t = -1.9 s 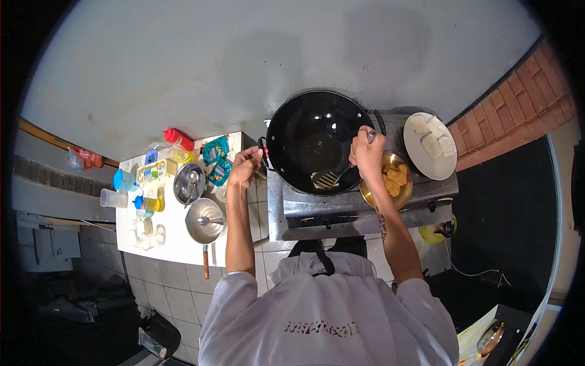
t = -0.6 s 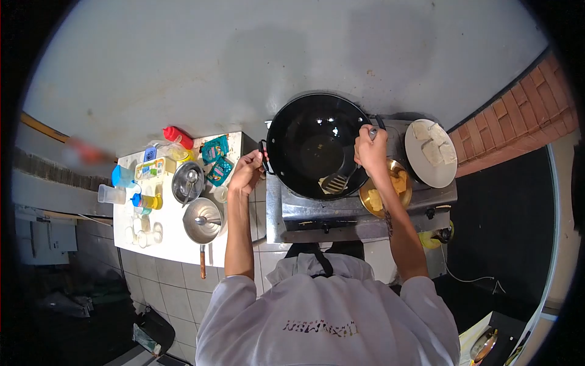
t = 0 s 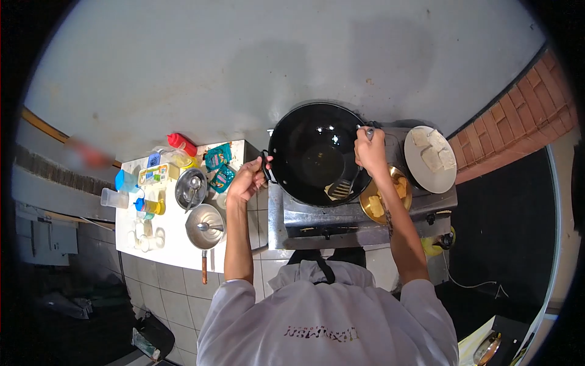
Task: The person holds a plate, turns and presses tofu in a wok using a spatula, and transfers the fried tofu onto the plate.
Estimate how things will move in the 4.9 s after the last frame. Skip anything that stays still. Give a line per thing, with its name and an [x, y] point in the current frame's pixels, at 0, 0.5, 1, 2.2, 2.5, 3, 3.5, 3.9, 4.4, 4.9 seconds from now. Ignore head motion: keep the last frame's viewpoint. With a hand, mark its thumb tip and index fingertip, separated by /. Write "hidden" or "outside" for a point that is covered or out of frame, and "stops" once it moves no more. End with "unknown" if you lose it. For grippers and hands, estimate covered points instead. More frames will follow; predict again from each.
right hand: [359, 129]/[361, 143] [358, 131]/[360, 144] [357, 130]/[359, 143] [354, 124]/[357, 136] [350, 122]/[356, 135] [352, 121]/[358, 134] [355, 122]/[359, 135] [357, 122]/[360, 135] stops

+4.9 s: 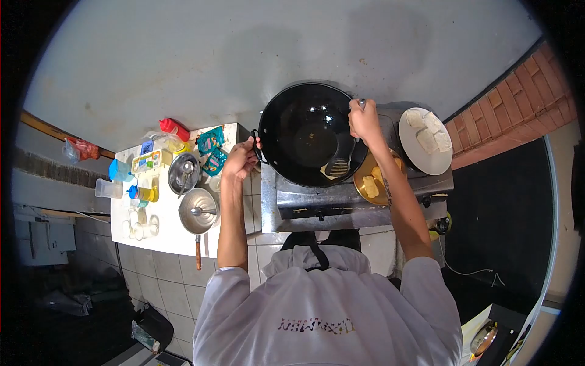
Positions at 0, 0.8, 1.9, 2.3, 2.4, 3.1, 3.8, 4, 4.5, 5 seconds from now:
right hand: [351, 103]/[355, 117] [346, 97]/[352, 111] [340, 98]/[346, 113] [339, 98]/[345, 112] [338, 98]/[345, 112] [345, 99]/[350, 113] [344, 99]/[350, 113] [345, 98]/[351, 111] [346, 100]/[349, 109] [351, 100]/[355, 115]

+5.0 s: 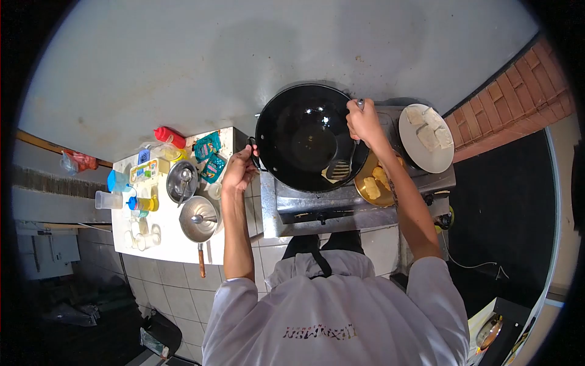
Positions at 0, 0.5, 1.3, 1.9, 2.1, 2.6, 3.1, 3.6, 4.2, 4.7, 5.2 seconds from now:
right hand: [349, 102]/[354, 118] [349, 103]/[353, 116] [347, 101]/[355, 116] [346, 103]/[348, 113] [341, 103]/[345, 112] [333, 101]/[341, 115] [329, 100]/[335, 112] [345, 103]/[352, 118] [354, 110]/[358, 124] [353, 106]/[359, 120] [345, 103]/[347, 112]

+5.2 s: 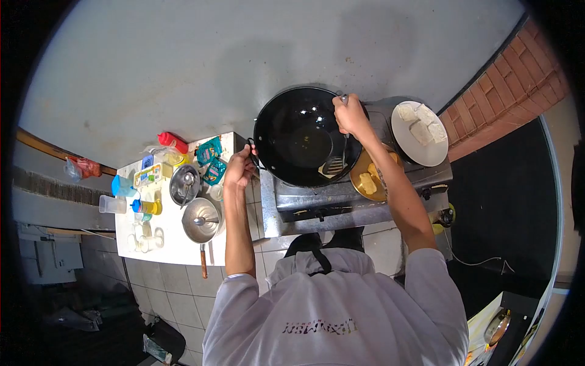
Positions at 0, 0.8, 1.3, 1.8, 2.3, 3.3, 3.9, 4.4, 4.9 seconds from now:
right hand: [335, 100]/[338, 109] [326, 99]/[333, 111] [327, 99]/[332, 111] [340, 105]/[342, 113] [336, 101]/[340, 110] [306, 101]/[319, 115] [316, 98]/[327, 109] [328, 94]/[339, 105] [326, 93]/[335, 105]

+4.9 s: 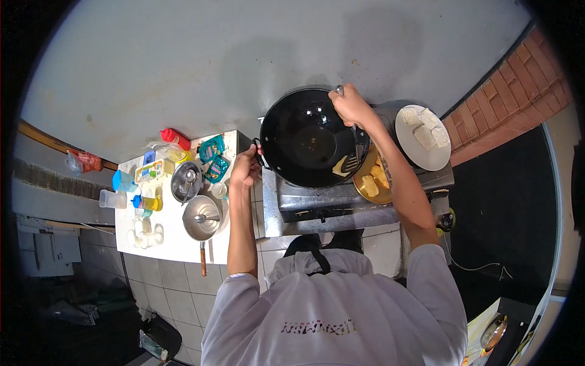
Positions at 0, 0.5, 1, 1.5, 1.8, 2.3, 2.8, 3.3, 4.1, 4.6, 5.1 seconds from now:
slotted spatula: [354, 138] [355, 139] [354, 140] [351, 140] [349, 142] [344, 145] [347, 148] [352, 149] [353, 148] [349, 145] [347, 139]
right hand: [332, 95]/[341, 107] [336, 96]/[345, 108] [337, 96]/[347, 108] [334, 94]/[341, 108] [331, 99]/[339, 111] [325, 105]/[335, 116] [337, 109]/[345, 121] [345, 112]/[351, 124] [343, 110]/[349, 121] [335, 108]/[343, 119] [324, 101]/[335, 113]

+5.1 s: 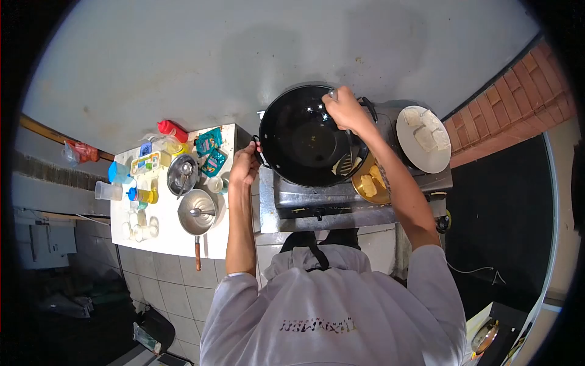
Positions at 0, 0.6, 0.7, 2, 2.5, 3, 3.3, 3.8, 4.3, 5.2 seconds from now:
slotted spatula: [348, 139] [335, 140] [333, 140] [344, 134] [342, 130] [342, 128] [348, 129] [349, 133] [334, 135] [328, 144]
square piece of fried tofu: [346, 165] [349, 164] [348, 164] [358, 160] [351, 162] [314, 144] [312, 144] [312, 144] [293, 142] [285, 144]
right hand: [326, 99]/[337, 111] [307, 99]/[319, 112] [304, 100]/[315, 111] [315, 96]/[324, 106] [310, 95]/[322, 105] [324, 91]/[335, 103] [339, 96]/[348, 110] [356, 111]/[359, 115] [353, 119]/[350, 128] [357, 139]/[348, 141]

